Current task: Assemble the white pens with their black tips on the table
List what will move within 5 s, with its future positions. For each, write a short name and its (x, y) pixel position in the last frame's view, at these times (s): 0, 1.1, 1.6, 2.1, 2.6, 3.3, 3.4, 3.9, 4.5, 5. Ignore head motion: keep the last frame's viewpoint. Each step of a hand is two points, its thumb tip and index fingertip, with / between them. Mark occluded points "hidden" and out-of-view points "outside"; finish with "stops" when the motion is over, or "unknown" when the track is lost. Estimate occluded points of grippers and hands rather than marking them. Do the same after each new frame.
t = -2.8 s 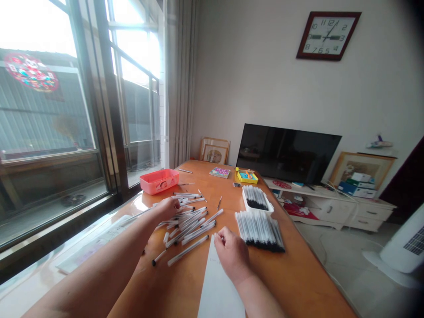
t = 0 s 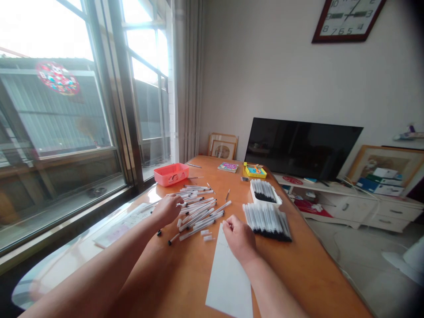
left hand: (179, 206)/(183, 205) (177, 203)/(178, 201) (174, 205)/(174, 203) (180, 202)/(182, 201) (185, 205)/(187, 207) (184, 208)/(186, 207) (185, 209)/(186, 207) (192, 209)/(190, 205) (196, 211)/(195, 212) (200, 211)/(196, 208)

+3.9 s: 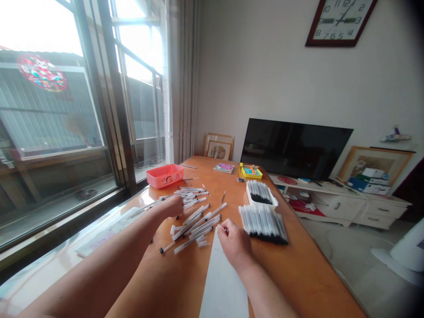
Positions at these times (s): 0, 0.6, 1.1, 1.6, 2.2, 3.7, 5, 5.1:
left hand: (187, 212)/(184, 208) (190, 215)/(189, 216) (194, 215)/(191, 212) (203, 226)/(201, 229) (197, 236)/(198, 232) (161, 211)/(161, 215) (148, 222)/(151, 223) (156, 220)/(158, 223)
right hand: (222, 227)/(223, 233) (222, 226)/(223, 233) (222, 227)/(223, 233) (225, 224)/(225, 230) (227, 222)/(228, 230) (217, 231)/(218, 238) (221, 230)/(219, 234) (220, 229)/(217, 227)

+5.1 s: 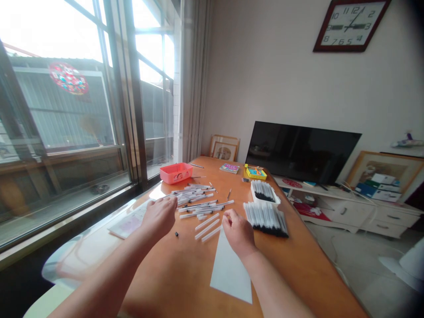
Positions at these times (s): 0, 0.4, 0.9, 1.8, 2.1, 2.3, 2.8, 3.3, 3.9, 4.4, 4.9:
white pen barrel: (211, 234) (211, 234) (220, 225) (221, 216) (218, 221) (224, 222) (227, 224) (226, 216) (215, 213) stops
thin ink refill: hidden (228, 212) (243, 205) (233, 207) (244, 206) (249, 206) (244, 209) (233, 203) hidden hidden hidden
black pen tip: (177, 235) (177, 235) (177, 235) (177, 235) (177, 235) (177, 235) (177, 235) (177, 235) (177, 235) (177, 235) (189, 218)
left hand: (174, 207)/(175, 210) (211, 207)/(211, 210) (219, 228)/(216, 230) (227, 221)/(230, 218) (225, 215)/(223, 225) (230, 224)/(225, 234) (231, 228)/(223, 239) (230, 225)/(229, 233) (219, 210)/(223, 210) (189, 191)/(188, 190) (175, 235)/(180, 237)
right hand: (227, 218)/(225, 217) (230, 214)/(225, 212) (241, 209)/(238, 216) (234, 213)/(233, 220) (245, 205)/(241, 211) (254, 203)/(248, 206) (246, 205)/(241, 209) (236, 209)/(230, 213) (216, 221)/(214, 223) (222, 223)/(220, 224) (221, 225)/(218, 225)

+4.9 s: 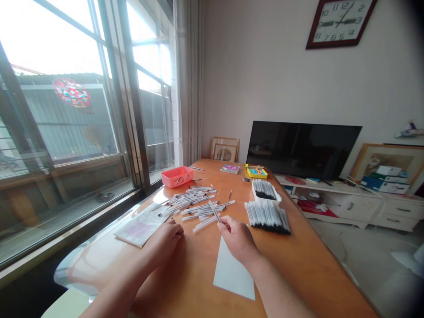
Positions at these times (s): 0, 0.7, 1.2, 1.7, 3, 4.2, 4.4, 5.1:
black pen tip: (190, 218) (203, 196) (206, 200) stops
left hand: (178, 237)/(183, 239) (204, 199)/(204, 195) (205, 200)/(207, 199) (206, 200)/(207, 200) (207, 200)/(207, 200) (207, 200)/(207, 195) (206, 199)/(207, 192) (207, 200)/(210, 199)
right hand: (222, 224)/(218, 225) (225, 220)/(220, 223) (224, 221)/(218, 222) (224, 221)/(219, 224) (222, 215)/(220, 220) (222, 214)/(217, 227) (223, 214)/(218, 227) (219, 219)/(217, 229)

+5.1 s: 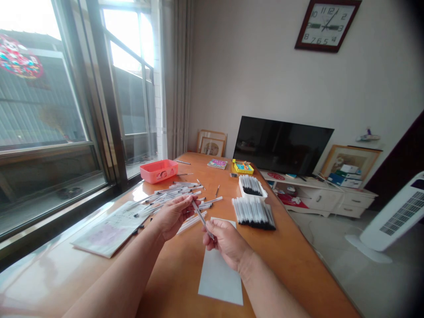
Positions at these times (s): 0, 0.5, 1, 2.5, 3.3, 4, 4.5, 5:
white pen barrel: (201, 218) (202, 214) (203, 219) (201, 228) (213, 222) (222, 212) stops
black pen tip: (193, 201) (194, 201) (194, 201) (195, 207) (209, 202) (241, 207) stops
clear pen cap: hidden hidden hidden hidden hidden (192, 204) (203, 208) (205, 212)
left hand: (193, 199)/(196, 198) (192, 197)/(197, 197) (193, 200)/(193, 202) (195, 201)/(198, 206) (156, 213)/(159, 212) (193, 202)/(190, 203) (200, 208)/(199, 209) (204, 213)/(205, 211)
right hand: (207, 220)/(204, 231) (207, 220)/(208, 228) (209, 218)/(204, 231) (202, 225)/(198, 236) (212, 218)/(211, 224) (222, 209)/(224, 210) (228, 204)/(228, 207) (225, 205)/(225, 208)

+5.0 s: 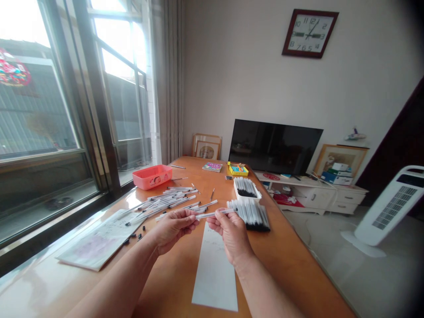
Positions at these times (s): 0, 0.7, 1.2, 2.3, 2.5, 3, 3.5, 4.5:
white pen barrel: (214, 214) (214, 215) (213, 212) (251, 210) (248, 210) hidden hidden hidden
left hand: (197, 219)/(197, 216) (197, 219)/(197, 218) (195, 215)/(196, 216) (182, 202)/(182, 206) (181, 202)/(181, 205) (176, 200)/(175, 204) (177, 227)/(179, 228) (195, 239)/(194, 241)
right hand: (217, 210)/(218, 212) (217, 210)/(218, 212) (228, 206)/(226, 209) (252, 214)/(253, 217) (251, 217)/(252, 219) (243, 212)/(246, 217) (227, 216)/(231, 223) (210, 233)/(203, 230)

